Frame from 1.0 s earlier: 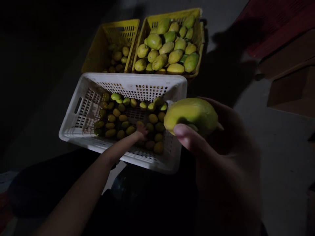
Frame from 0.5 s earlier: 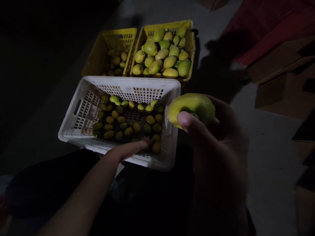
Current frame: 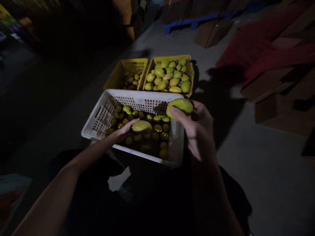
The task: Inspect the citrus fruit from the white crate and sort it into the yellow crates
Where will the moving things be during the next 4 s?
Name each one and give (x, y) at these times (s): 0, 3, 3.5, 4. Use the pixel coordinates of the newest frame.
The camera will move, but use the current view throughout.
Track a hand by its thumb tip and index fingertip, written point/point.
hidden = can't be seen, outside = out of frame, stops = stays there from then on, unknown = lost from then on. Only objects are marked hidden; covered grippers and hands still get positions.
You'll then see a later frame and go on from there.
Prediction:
yellow-green lemon: (180, 108) (151, 115) (153, 117) hidden
pale yellow lemon: (142, 127) (132, 110) (128, 107) (123, 107)
left hand: (138, 119)/(142, 126) (125, 103)/(130, 100) (122, 101)/(127, 98) (118, 102)/(120, 100)
right hand: (172, 106)/(180, 102) (155, 102)/(153, 105) (157, 107)/(157, 111) unknown

